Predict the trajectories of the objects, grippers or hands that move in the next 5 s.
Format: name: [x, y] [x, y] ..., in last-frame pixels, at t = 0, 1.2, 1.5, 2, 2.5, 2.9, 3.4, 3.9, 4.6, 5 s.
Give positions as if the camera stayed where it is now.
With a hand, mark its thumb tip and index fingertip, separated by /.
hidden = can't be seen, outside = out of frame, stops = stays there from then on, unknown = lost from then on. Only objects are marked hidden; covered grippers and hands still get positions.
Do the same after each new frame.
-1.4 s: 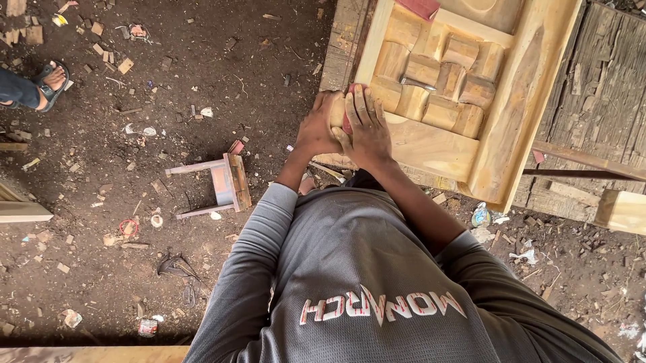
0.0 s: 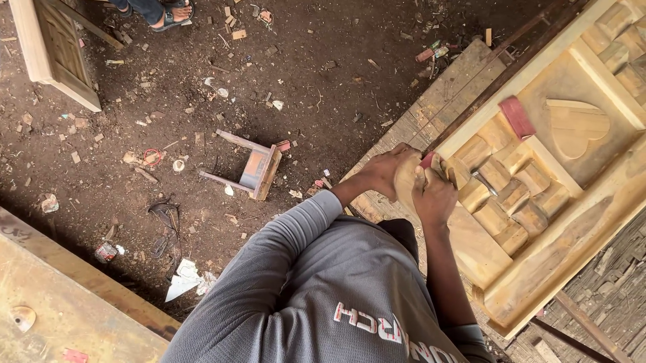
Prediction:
red sandpaper piece: [428, 161] [427, 169] [430, 172] stops
right hand: [420, 172]/[424, 170] [418, 187]/[429, 191] [420, 196]/[431, 192] [428, 196]/[430, 193] [430, 194]/[432, 188] [416, 197]/[431, 190] [430, 193]/[431, 186] [415, 191]/[429, 191] [422, 191]/[433, 167] [422, 185]/[435, 166]

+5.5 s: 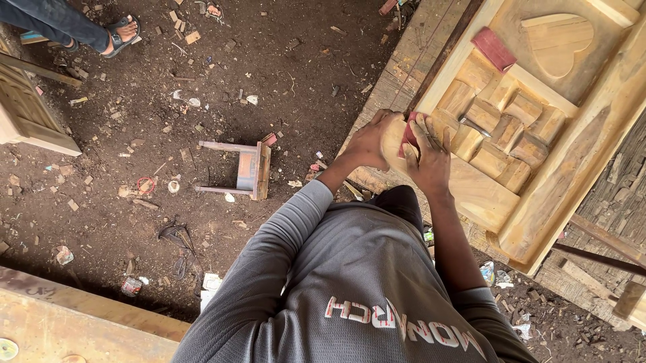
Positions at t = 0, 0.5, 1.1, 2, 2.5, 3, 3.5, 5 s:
red sandpaper piece: [410, 132] [406, 132] [403, 131] [411, 120] stops
right hand: [405, 147]/[413, 122] [402, 148]/[412, 122] [393, 145]/[413, 116] [387, 134]/[423, 102] [384, 138]/[421, 104] [383, 139]/[420, 104] [382, 140]/[418, 104] [390, 135]/[419, 104]

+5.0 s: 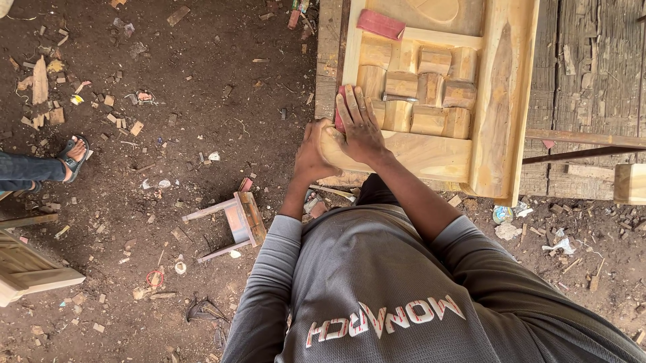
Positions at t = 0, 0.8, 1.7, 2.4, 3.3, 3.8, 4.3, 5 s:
red sandpaper piece: [339, 110] [340, 111] [343, 102] [346, 119] [345, 109] [347, 125] [346, 107] [347, 97]
right hand: [331, 134]/[342, 95] [331, 134]/[342, 96] [331, 122]/[345, 82] [342, 137]/[348, 101] [340, 126]/[347, 92] [339, 138]/[350, 102] [343, 126]/[349, 88] [351, 107]/[349, 92]

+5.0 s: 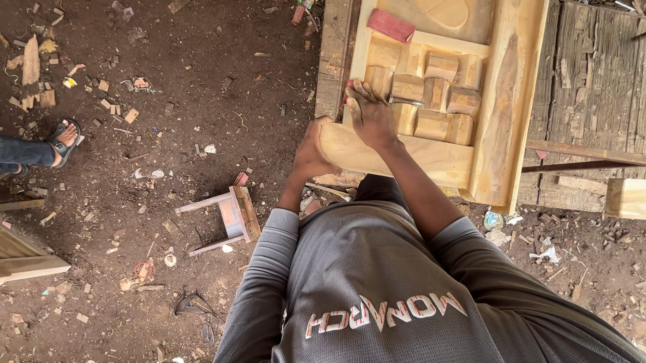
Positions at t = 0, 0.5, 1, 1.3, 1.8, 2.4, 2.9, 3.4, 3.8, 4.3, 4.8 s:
right hand: [351, 103]/[350, 88] [358, 104]/[353, 86] [359, 111]/[358, 93] [356, 105]/[354, 85] [342, 111]/[354, 85] [352, 111]/[355, 83] [352, 111]/[353, 83] [352, 110]/[353, 85] [350, 113]/[350, 87] [348, 118]/[344, 92] [351, 121]/[346, 92]

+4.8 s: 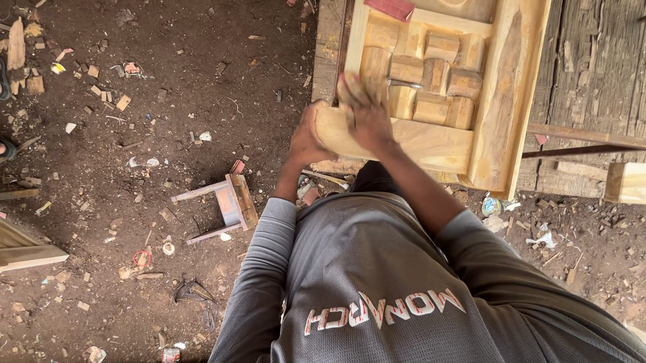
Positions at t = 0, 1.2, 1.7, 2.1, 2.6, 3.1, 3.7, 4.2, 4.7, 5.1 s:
red sandpaper piece: [344, 81] [348, 83] [347, 84] [344, 95] [346, 87] [346, 85] [346, 93] [345, 87] [349, 86] [352, 67]
right hand: [347, 106]/[341, 75] [348, 116]/[343, 84] [345, 112]/[342, 83] [340, 127]/[341, 95] [336, 114]/[344, 81] [338, 112]/[345, 78] [338, 117]/[346, 81] [335, 111]/[345, 76] [337, 111]/[345, 77] [340, 99]/[349, 64]

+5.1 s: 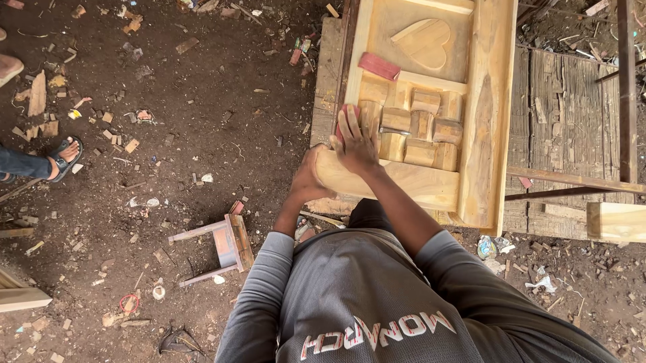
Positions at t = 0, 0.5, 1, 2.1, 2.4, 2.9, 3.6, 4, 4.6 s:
red sandpaper piece: [344, 116] [345, 115] [347, 104] [349, 104] [340, 138] [343, 137] [349, 138] [352, 138] [355, 126]
right hand: [334, 142]/[342, 113] [334, 135]/[344, 108] [339, 129]/[345, 103] [345, 128]/[342, 106] [344, 161]/[337, 134] [349, 158]/[339, 133] [359, 123]/[354, 106] [355, 158]/[350, 138] [356, 153]/[352, 135]

